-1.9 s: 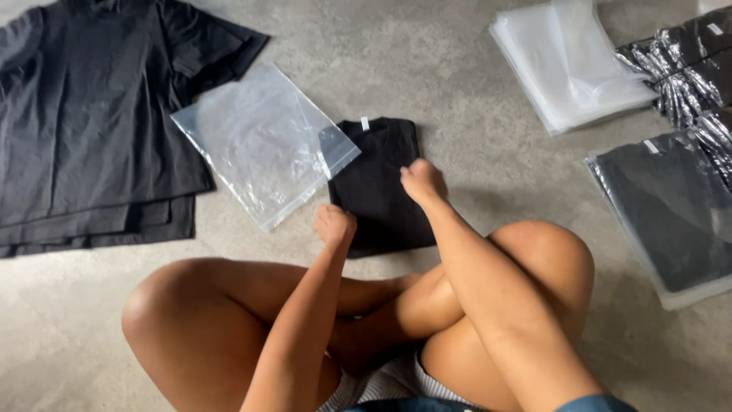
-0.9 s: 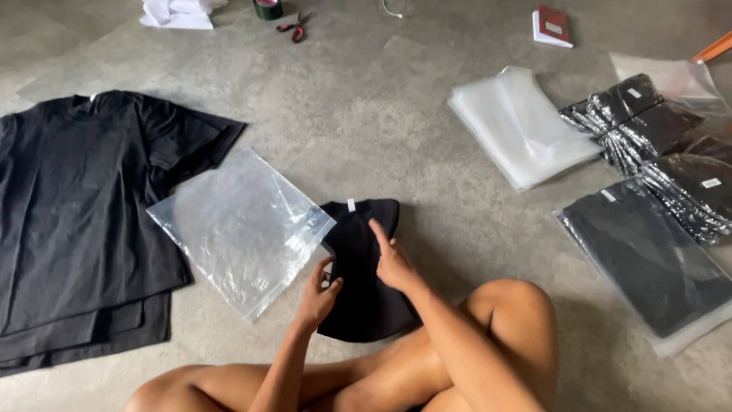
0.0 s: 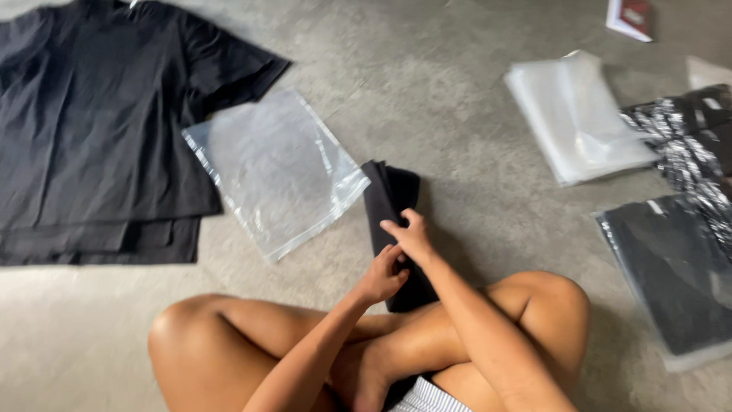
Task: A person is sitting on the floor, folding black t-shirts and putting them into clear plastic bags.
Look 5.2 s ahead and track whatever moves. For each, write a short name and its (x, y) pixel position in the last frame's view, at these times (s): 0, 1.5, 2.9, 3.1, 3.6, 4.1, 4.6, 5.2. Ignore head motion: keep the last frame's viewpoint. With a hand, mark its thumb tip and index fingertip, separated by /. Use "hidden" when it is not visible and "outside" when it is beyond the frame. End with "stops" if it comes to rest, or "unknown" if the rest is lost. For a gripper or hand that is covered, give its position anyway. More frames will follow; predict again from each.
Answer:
folded black t-shirt: (395, 229) (361, 237) (396, 216) (404, 211) (397, 218) (396, 217) (401, 212) (399, 205)
clear plastic zip bag: (276, 173) (278, 153) (403, 206) (404, 210) (402, 217) (398, 216) (402, 209) (400, 204)
left hand: (409, 273)/(409, 258) (305, 195)/(303, 196) (394, 239)/(362, 221) (384, 247)/(353, 229) (404, 321)/(410, 297) (383, 248)/(375, 231) (391, 202)/(373, 187) (400, 175)/(389, 151)
right hand: (385, 220)/(402, 213) (374, 244)/(362, 234) (393, 204)/(400, 192) (396, 192)/(405, 183) (417, 215)/(417, 193) (401, 219)/(422, 202) (419, 233)/(436, 211) (421, 232)/(437, 204)

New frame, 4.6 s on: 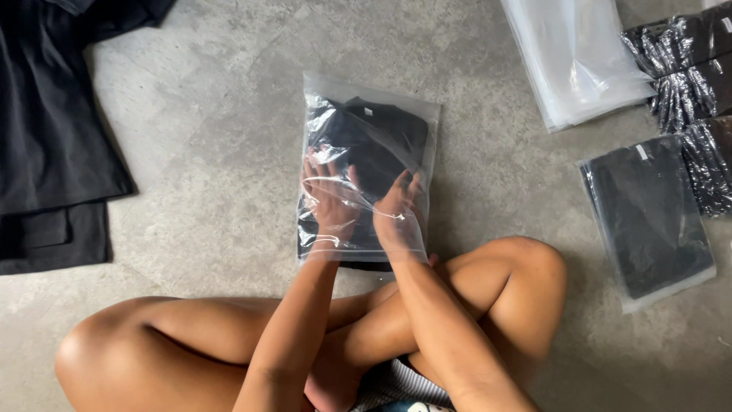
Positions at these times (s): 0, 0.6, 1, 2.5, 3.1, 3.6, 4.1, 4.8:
folded black t-shirt: (366, 181) (363, 170) (359, 168) (355, 150) (336, 156) (340, 163) (329, 174) (329, 179)
clear plastic zip bag: (367, 172) (364, 162) (361, 166) (356, 157) (341, 162) (346, 167) (339, 178) (339, 182)
left hand: (353, 168)/(328, 152) (362, 131)/(346, 100) (356, 219)/(352, 185) (349, 274)/(339, 268) (342, 262)/(327, 223) (284, 198)/(263, 166) (298, 226)/(263, 206) (287, 223)/(269, 222)
right hand: (389, 201)/(407, 173) (390, 196)/(408, 162) (381, 183)/(400, 157) (345, 242)/(357, 257) (367, 224)/(378, 186) (316, 193)/(322, 162) (322, 200)/(323, 173) (308, 200)/(308, 170)

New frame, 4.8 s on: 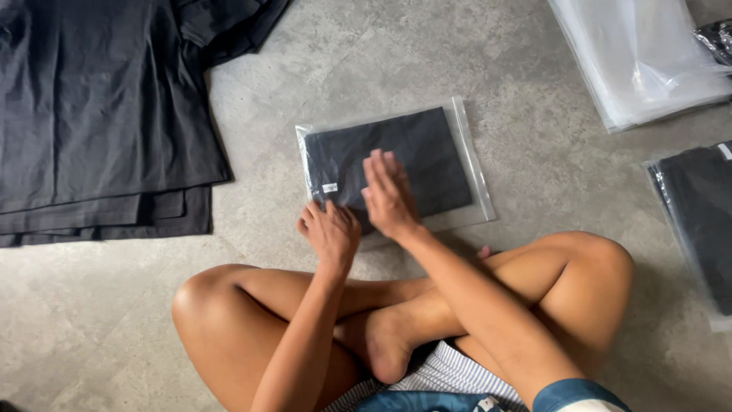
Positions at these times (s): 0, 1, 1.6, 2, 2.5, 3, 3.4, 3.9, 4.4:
folded black t-shirt: (387, 169) (389, 172) (390, 171) (405, 158) (404, 137) (413, 142) (413, 140) (414, 142) (413, 160)
clear plastic zip bag: (395, 172) (392, 176) (396, 176) (411, 164) (407, 142) (414, 148) (413, 146) (416, 147) (413, 165)
left hand: (349, 209)/(333, 207) (335, 159)/(325, 133) (374, 235)/(346, 193) (357, 217)/(327, 185) (375, 205)/(368, 172) (404, 252)/(390, 214) (393, 232)/(372, 205) (389, 244)/(350, 197) (382, 247)/(338, 199)
right hand: (368, 185)/(369, 159) (427, 128)/(427, 105) (400, 180)/(396, 150) (403, 166)/(413, 140) (407, 139)/(428, 125) (463, 184)/(474, 151) (472, 190)/(485, 156) (494, 194)/(503, 182) (407, 258)/(381, 241)

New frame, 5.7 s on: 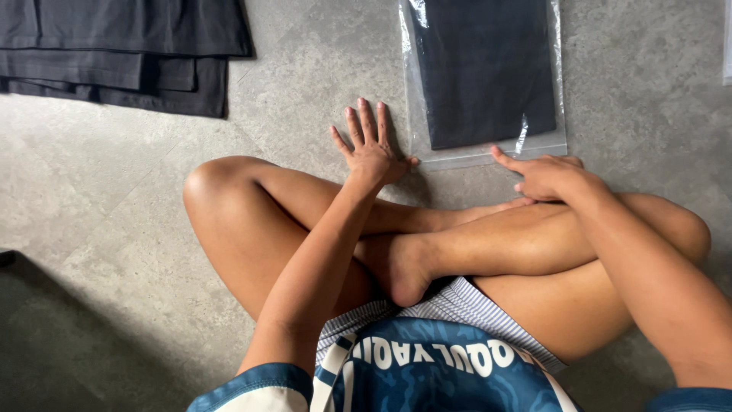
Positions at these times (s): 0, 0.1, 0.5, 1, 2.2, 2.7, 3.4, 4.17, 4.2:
folded black t-shirt: (485, 63) (485, 63) (485, 63) (485, 63) (480, 50) (479, 52) (490, 51) (497, 50) (497, 50)
clear plastic zip bag: (484, 70) (484, 70) (484, 70) (484, 70) (479, 56) (477, 60) (488, 58) (495, 59) (497, 59)
left hand: (419, 162)/(378, 104) (419, 161)/(378, 103) (420, 161)/(380, 102) (419, 159)/(380, 102) (415, 134)/(391, 132) (414, 130)/(398, 127) (449, 143)/(436, 138) (426, 150)/(409, 149) (426, 149)/(409, 148)
right hand: (517, 187)/(495, 157) (528, 182)/(506, 153) (560, 181)/(537, 141) (567, 185)/(551, 140) (527, 136)/(538, 130) (527, 136)/(534, 137) (568, 90)/(566, 105) (576, 107)/(574, 112) (577, 106)/(574, 112)

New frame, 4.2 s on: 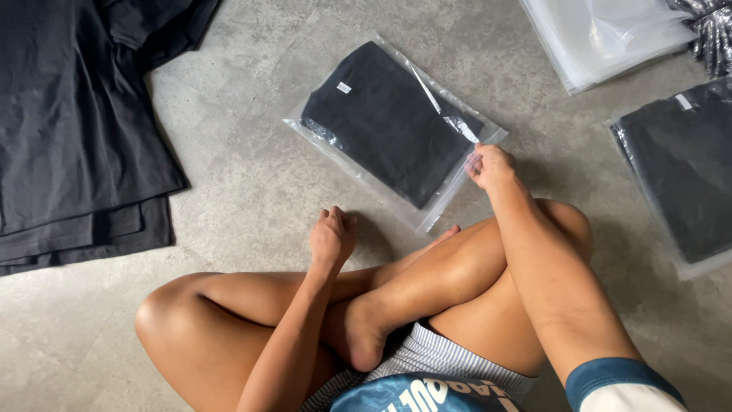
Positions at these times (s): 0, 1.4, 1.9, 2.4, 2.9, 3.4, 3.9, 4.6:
folded black t-shirt: (392, 124) (555, 109) (681, 273) (709, 174) (686, 187) (711, 176) stops
clear plastic zip bag: (395, 130) (558, 121) (678, 285) (708, 182) (685, 194) (709, 183) stops
left hand: (355, 220)/(342, 223) (455, 60)/(437, 57) (631, 183)/(615, 168) (650, 129)/(613, 130) (543, 164)/(547, 161) (541, 169)/(549, 160) (500, 198)/(506, 194) (440, 234)/(446, 227)
right hand: (474, 145)/(474, 150) (663, 152)/(680, 156) outside outside (724, 263)/(729, 262) (648, 187)/(694, 164) (652, 180)/(672, 160) (551, 143)/(567, 117)

